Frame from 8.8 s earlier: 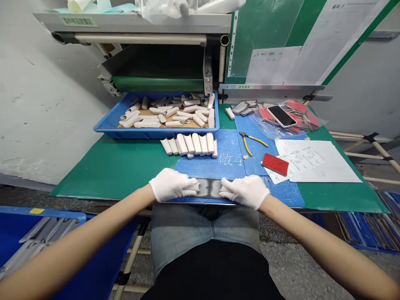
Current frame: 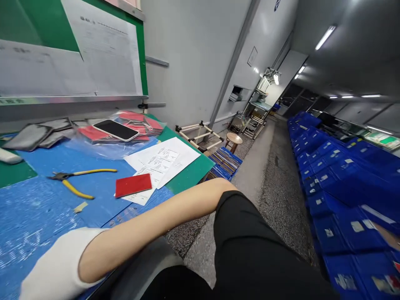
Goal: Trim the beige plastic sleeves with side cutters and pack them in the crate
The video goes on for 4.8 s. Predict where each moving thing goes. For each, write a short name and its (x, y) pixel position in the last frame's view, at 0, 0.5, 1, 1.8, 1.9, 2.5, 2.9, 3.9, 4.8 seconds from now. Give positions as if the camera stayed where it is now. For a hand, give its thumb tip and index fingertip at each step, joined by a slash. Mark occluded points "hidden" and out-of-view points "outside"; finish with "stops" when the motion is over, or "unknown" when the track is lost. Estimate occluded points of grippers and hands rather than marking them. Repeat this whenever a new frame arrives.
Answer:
beige plastic sleeve: hidden hidden outside outside outside outside (51, 299) (68, 286) (59, 285)

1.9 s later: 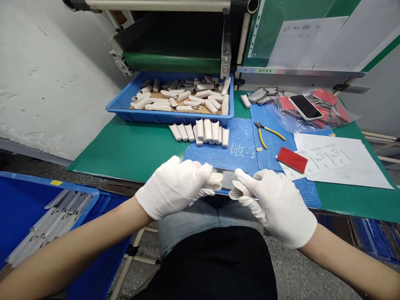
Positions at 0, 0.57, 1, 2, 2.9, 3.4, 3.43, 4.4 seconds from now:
beige plastic sleeve: (211, 179) (214, 183) (198, 183) (196, 184) (198, 176) (199, 176) (200, 176) (203, 168)
beige plastic sleeve: (240, 189) (240, 189) (240, 185) (248, 188) (242, 182) (240, 182) (241, 182) (234, 171)
left hand: (212, 184)/(206, 170) (214, 187)/(206, 178) (205, 184)/(201, 179) (199, 187)/(199, 183) (206, 179)/(203, 171) (207, 182)/(204, 172) (208, 181)/(204, 171) (197, 172)/(202, 164)
right hand: (238, 193)/(240, 172) (236, 196)/(243, 183) (233, 185)/(233, 178) (244, 188)/(246, 185) (230, 185)/(234, 174) (228, 185)/(233, 175) (229, 184)/(234, 174) (240, 178)/(239, 168)

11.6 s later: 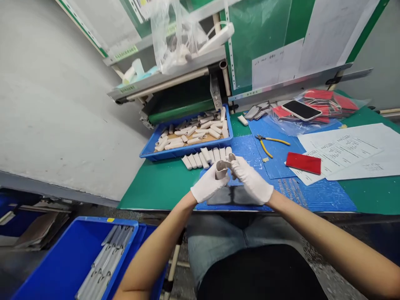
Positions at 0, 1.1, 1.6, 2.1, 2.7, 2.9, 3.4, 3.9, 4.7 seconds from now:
beige plastic sleeve: (221, 170) (225, 193) (225, 194) (205, 202) (215, 191) (217, 194) (224, 194) (220, 195) (206, 197)
beige plastic sleeve: (232, 163) (240, 189) (239, 192) (266, 196) (248, 188) (248, 193) (238, 194) (240, 194) (255, 193)
left hand: (231, 176)/(230, 168) (226, 195)/(221, 188) (223, 200)/(218, 195) (208, 204)/(206, 198) (219, 196)/(211, 190) (221, 197)/(213, 195) (223, 197)/(217, 191) (221, 199)/(215, 194) (209, 202)/(206, 196)
right hand: (231, 160)/(227, 164) (247, 189)/(246, 187) (247, 197)/(251, 193) (264, 200)/(262, 191) (246, 192)/(253, 186) (246, 197)/(255, 194) (245, 192)/(240, 187) (242, 198)/(244, 194) (253, 202)/(253, 186)

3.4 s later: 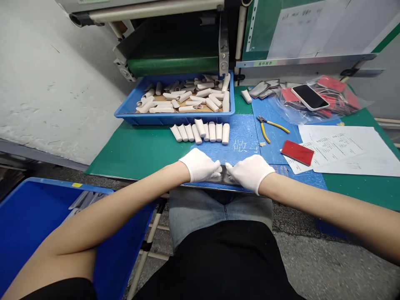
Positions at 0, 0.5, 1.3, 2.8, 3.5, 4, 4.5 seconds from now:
beige plastic sleeve: (216, 172) (211, 173) (196, 173) (206, 172) (201, 158) (195, 175) (208, 174)
beige plastic sleeve: (230, 174) (232, 174) (248, 175) (243, 177) (249, 160) (251, 180) (237, 178)
left hand: (215, 175)/(208, 169) (212, 177)/(206, 171) (200, 179)/(196, 172) (212, 180)/(210, 170) (198, 164)/(199, 156) (201, 178)/(203, 171) (208, 179)/(211, 173)
right hand: (238, 173)/(232, 167) (234, 179)/(236, 175) (246, 184)/(247, 168) (235, 181)/(237, 171) (253, 165)/(254, 160) (243, 183)/(243, 171) (236, 183)/(236, 172)

